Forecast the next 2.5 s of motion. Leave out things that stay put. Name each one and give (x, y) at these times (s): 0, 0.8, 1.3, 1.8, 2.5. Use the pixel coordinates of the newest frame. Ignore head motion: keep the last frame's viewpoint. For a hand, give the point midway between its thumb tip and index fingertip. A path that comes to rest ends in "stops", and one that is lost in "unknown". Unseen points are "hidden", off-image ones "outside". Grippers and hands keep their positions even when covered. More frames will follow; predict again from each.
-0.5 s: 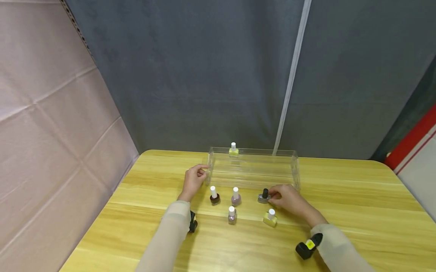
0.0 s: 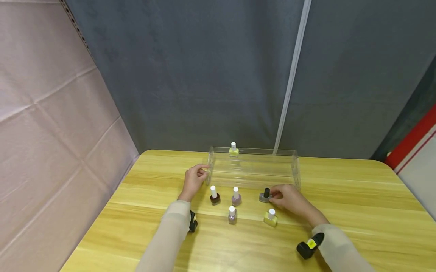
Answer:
gray nail polish bottle with black cap: (266, 196) (270, 192) (272, 188) (272, 182) (272, 176)
right hand: (270, 199) (275, 195) (277, 191) (277, 186) (277, 180)

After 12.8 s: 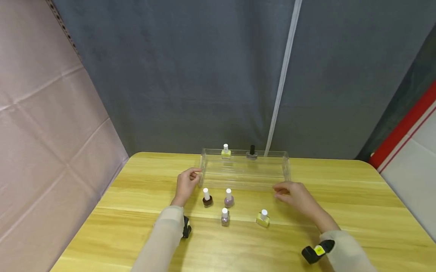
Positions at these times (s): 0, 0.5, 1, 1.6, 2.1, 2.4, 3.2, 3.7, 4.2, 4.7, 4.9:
yellow nail polish bottle with white cap: (263, 219) (263, 219) (263, 219) (263, 219) (263, 218) (263, 218) (263, 218) (264, 218) (265, 216) (268, 212) (269, 209)
right hand: (275, 194) (274, 201) (274, 208) (271, 217) (267, 221) (266, 222) (266, 222) (267, 221) (270, 220) (273, 214) (274, 211)

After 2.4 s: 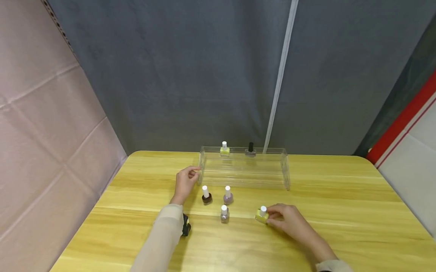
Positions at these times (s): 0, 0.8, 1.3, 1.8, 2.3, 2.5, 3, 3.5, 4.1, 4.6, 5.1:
yellow nail polish bottle with white cap: (262, 215) (262, 214) (263, 214) (264, 213) (267, 208) (269, 205) (271, 199) (273, 193) (274, 181) (276, 173) (275, 166)
right hand: (265, 219) (265, 219) (267, 218) (269, 217) (272, 211) (273, 207) (277, 201) (278, 195) (280, 182) (281, 176) (280, 168)

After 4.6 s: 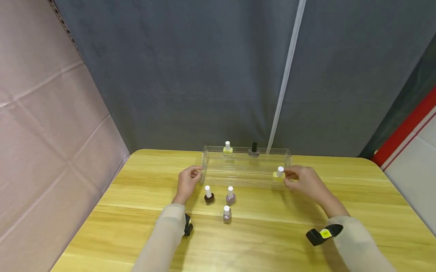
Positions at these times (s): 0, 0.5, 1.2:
yellow nail polish bottle with white cap: (279, 174) (278, 167) (280, 157)
right hand: (285, 177) (284, 169) (286, 160)

